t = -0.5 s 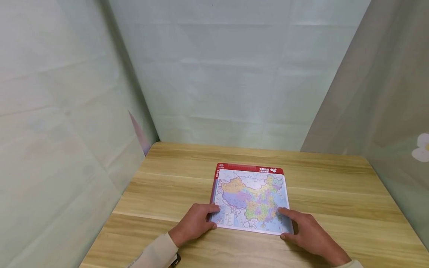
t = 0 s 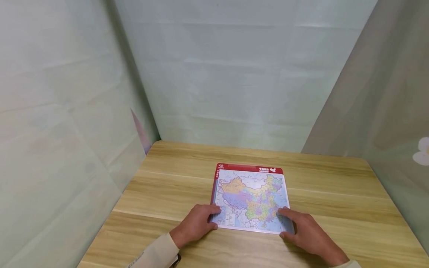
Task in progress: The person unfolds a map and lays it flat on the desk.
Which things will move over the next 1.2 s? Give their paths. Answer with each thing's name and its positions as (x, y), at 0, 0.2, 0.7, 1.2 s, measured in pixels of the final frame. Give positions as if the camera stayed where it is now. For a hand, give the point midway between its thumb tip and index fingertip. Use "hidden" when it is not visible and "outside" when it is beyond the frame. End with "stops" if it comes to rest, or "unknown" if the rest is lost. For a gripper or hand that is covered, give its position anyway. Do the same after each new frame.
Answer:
folded China map with red border: (251, 198) (250, 198) (247, 198) (242, 196)

